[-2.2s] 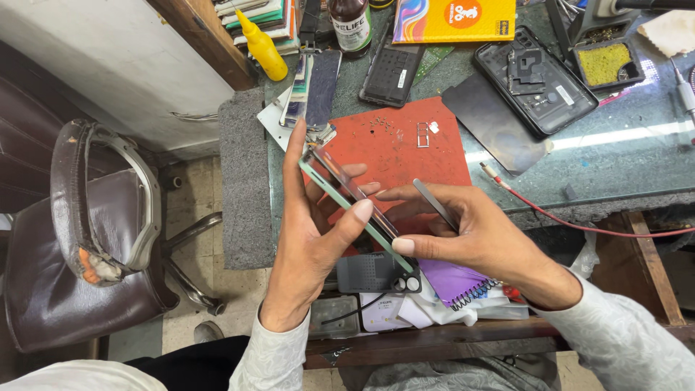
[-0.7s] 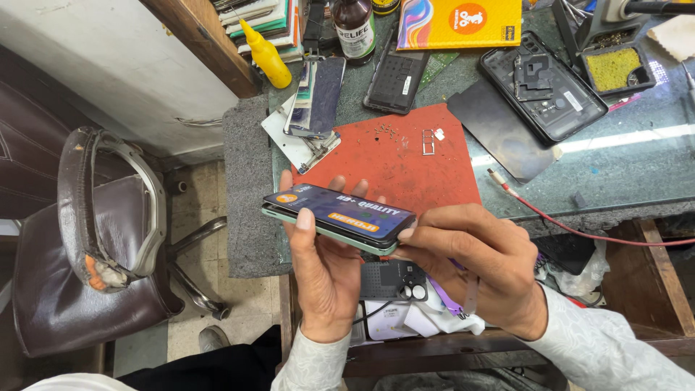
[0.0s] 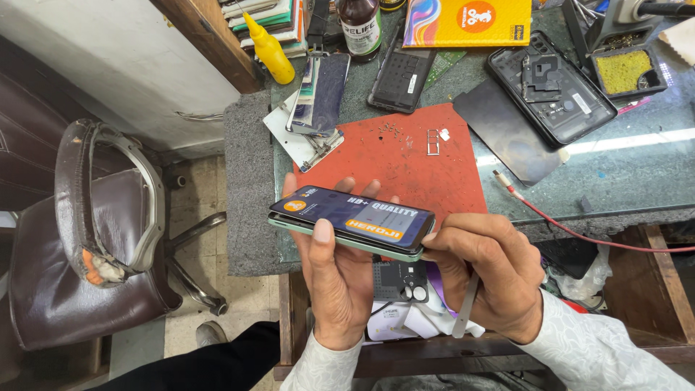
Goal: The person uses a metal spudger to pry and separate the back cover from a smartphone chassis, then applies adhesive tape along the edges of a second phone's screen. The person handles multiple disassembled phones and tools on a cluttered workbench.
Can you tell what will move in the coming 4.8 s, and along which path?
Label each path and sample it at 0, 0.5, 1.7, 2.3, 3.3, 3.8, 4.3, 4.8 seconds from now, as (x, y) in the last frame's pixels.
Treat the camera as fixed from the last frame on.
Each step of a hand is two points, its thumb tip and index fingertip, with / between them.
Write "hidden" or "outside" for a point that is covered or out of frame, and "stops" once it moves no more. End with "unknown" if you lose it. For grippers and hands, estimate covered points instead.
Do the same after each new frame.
mint green smartphone with exposed battery: (351, 220) (337, 218) (342, 234) (356, 226) (365, 195) (360, 237) (351, 239) (353, 241)
metal tweezers: (468, 302) (483, 297) (445, 286) (435, 270) (496, 202) (482, 198) (457, 234) (467, 231)
left hand: (323, 224)/(291, 178) (319, 226)/(271, 187) (367, 239)/(254, 226) (371, 237)/(285, 215) (348, 231)/(280, 196) (409, 294)/(357, 172) (403, 291)/(362, 186) (374, 297)/(347, 180)
right hand: (427, 239)/(438, 235) (420, 242)/(441, 232) (410, 233)/(417, 225) (405, 228)/(413, 217) (424, 218)/(420, 189) (434, 227)/(414, 220) (410, 287)/(402, 195) (411, 288)/(407, 197)

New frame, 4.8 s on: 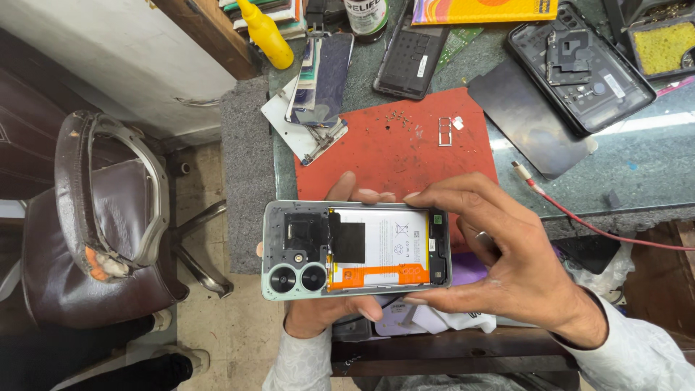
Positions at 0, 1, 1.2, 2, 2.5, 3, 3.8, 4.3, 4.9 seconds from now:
mint green smartphone with exposed battery: (357, 250) (349, 218) (351, 217) (350, 212) (355, 209) (349, 213) (358, 218) (351, 223) (340, 221)
metal tweezers: (485, 241) (503, 290) (497, 292) (495, 297) (498, 286) (491, 266) (456, 287) (444, 287) (432, 296)
left hand: (381, 317)/(350, 180) (336, 217)/(288, 173) (338, 212)/(291, 173) (361, 224)/(273, 168) (369, 221)/(289, 169) (371, 223)/(275, 174) (388, 233)/(280, 186) (394, 239)/(287, 191) (376, 236)/(278, 193)
right hand: (422, 301)/(418, 201) (450, 239)/(431, 219) (447, 245)/(434, 221) (442, 238)/(442, 214) (443, 233)/(443, 212) (439, 230)/(432, 212) (448, 247)/(434, 216) (431, 255)/(410, 216) (432, 255)/(403, 215)

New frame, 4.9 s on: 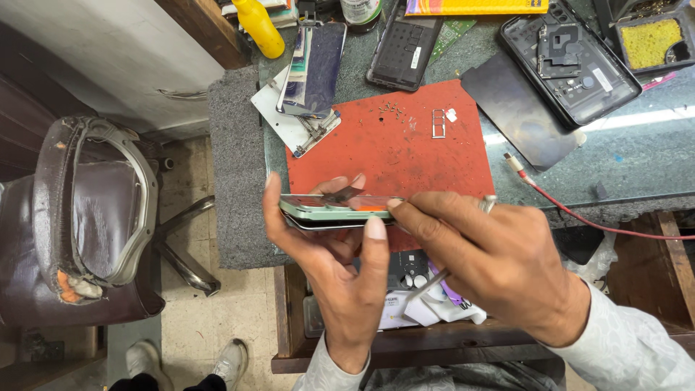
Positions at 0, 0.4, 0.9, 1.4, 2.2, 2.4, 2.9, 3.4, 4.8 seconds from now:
mint green smartphone with exposed battery: (337, 210) (341, 206) (342, 204) (343, 204) (338, 198) (337, 202) (348, 213) (348, 212) (365, 233)
metal tweezers: (430, 285) (438, 260) (458, 248) (449, 250) (490, 212) (514, 228) (525, 296) (502, 287) (517, 335)
left hand: (374, 225)/(273, 181) (363, 215)/(266, 180) (352, 211)/(266, 180) (352, 210)/(268, 179) (326, 206)/(267, 182) (289, 206)/(304, 169) (286, 214)/(327, 179) (296, 220)/(299, 174) (336, 232)/(367, 175)
right hand: (429, 244)/(401, 203) (433, 225)/(411, 191) (452, 222)/(421, 186) (445, 221)/(424, 187) (489, 200)/(439, 167) (460, 199)/(435, 179) (459, 234)/(436, 206) (431, 240)/(430, 206) (453, 272)/(421, 252)

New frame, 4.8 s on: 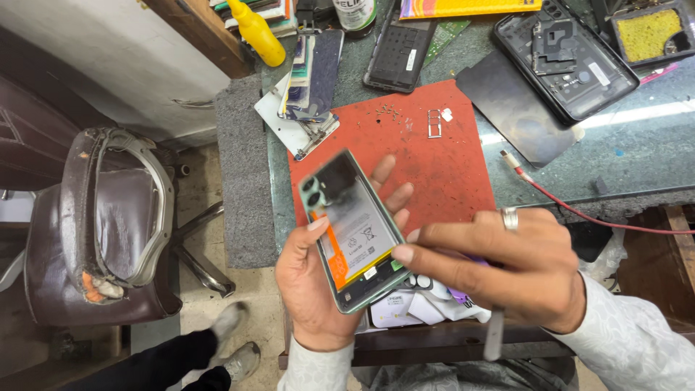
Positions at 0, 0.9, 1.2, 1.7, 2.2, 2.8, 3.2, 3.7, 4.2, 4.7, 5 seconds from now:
mint green smartphone with exposed battery: (354, 230) (313, 246) (335, 200) (353, 201) (362, 201) (357, 204) (349, 208) (357, 214) (423, 208) (444, 190) (443, 184)
metal tweezers: (495, 326) (474, 343) (476, 223) (573, 150) (537, 209) (492, 281) (480, 291) (491, 296) (509, 234) (526, 178) (514, 172)
red charging cable with white plug: (589, 218) (589, 218) (589, 218) (557, 206) (628, 228) (607, 248) (564, 280) (576, 285) (664, 272) outside outside
left hand: (327, 230)/(358, 175) (306, 243)/(301, 218) (324, 224)/(316, 162) (366, 227)/(345, 176) (378, 217)/(327, 165) (375, 221)/(297, 166) (361, 229)/(286, 179) (370, 235)/(293, 188) (431, 225)/(358, 183) (459, 258)/(442, 201) (455, 280)/(446, 222)
right hand: (438, 266)/(403, 247) (393, 296)/(399, 273) (418, 228)/(413, 221) (534, 172)/(542, 139) (476, 256)/(477, 236) (450, 263)/(449, 244) (434, 270)/(436, 251) (444, 266)/(447, 251) (459, 272)/(473, 191) (494, 233)/(480, 158) (497, 222)/(472, 153)

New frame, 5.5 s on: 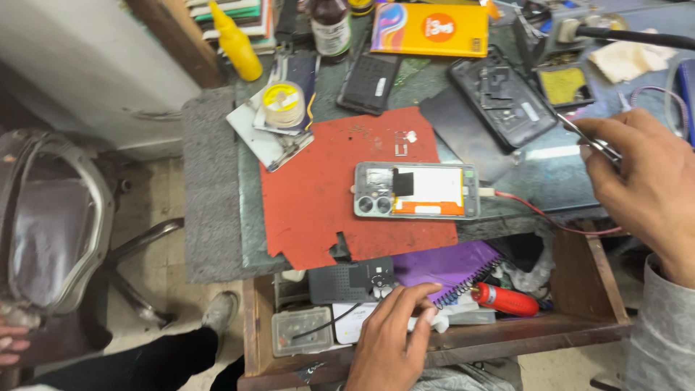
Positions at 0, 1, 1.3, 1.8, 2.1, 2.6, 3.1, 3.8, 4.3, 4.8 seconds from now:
mint green smartphone with exposed battery: (416, 191) (416, 192) (415, 191) (421, 190) (421, 190) (425, 185) (433, 204) stops
red charging cable with white plug: (559, 225) (559, 225) (559, 225) (559, 225) (559, 225) (664, 219) (646, 223) (557, 218) stops
left hand: (430, 314)/(435, 286) (429, 323)/(438, 305) (425, 321)/(433, 302) (429, 322)/(438, 303) (440, 322)/(447, 304) (430, 320)/(438, 304) (355, 239)/(358, 222) (402, 193)/(384, 154) (380, 174)/(331, 120) (403, 163)/(369, 103)
right hand: (591, 157)/(583, 131) (461, 238)/(438, 179) (468, 235)/(440, 182) (586, 128)/(565, 104) (492, 224)/(488, 157) (489, 227)/(466, 175) (497, 218)/(474, 182) (601, 141)/(608, 104) (585, 122)/(595, 105) (468, 223)/(463, 147)

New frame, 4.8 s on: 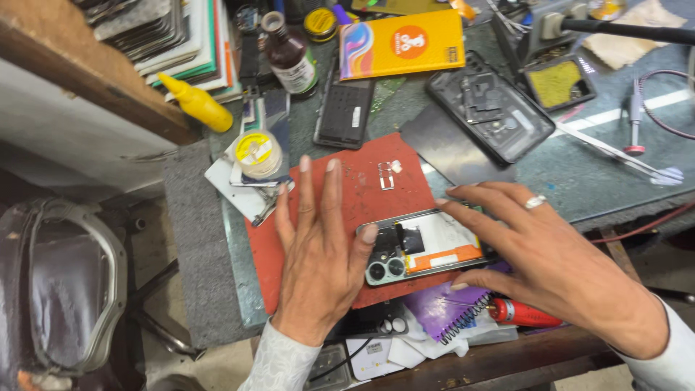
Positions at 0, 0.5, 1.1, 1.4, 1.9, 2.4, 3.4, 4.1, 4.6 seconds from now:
mint green smartphone with exposed battery: (428, 243) (422, 220) (414, 39) (411, 46) (418, 48) stops
red charging cable with white plug: (641, 229) (691, 238) (652, 230) (636, 228) (614, 224) stops
small spool with yellow label: (258, 153) (258, 153) (258, 153) (258, 153) (258, 153) (248, 158) (545, 244) (552, 312) (537, 303)
left hand: (377, 229)/(332, 166) (357, 285)/(309, 227) (381, 333)/(377, 300) (356, 297)/(355, 273) (336, 289)/(355, 260) (363, 257)/(358, 252) (550, 349)/(531, 355) (558, 360)/(541, 352) (551, 357)/(531, 345)
right hand: (460, 279)/(441, 199) (485, 246)/(470, 213) (440, 80)/(434, 45) (428, 118)/(435, 81) (279, 165)/(268, 138) (224, 184)/(190, 132) (623, 312)/(583, 230) (616, 378)/(577, 325) (584, 367)/(553, 301)

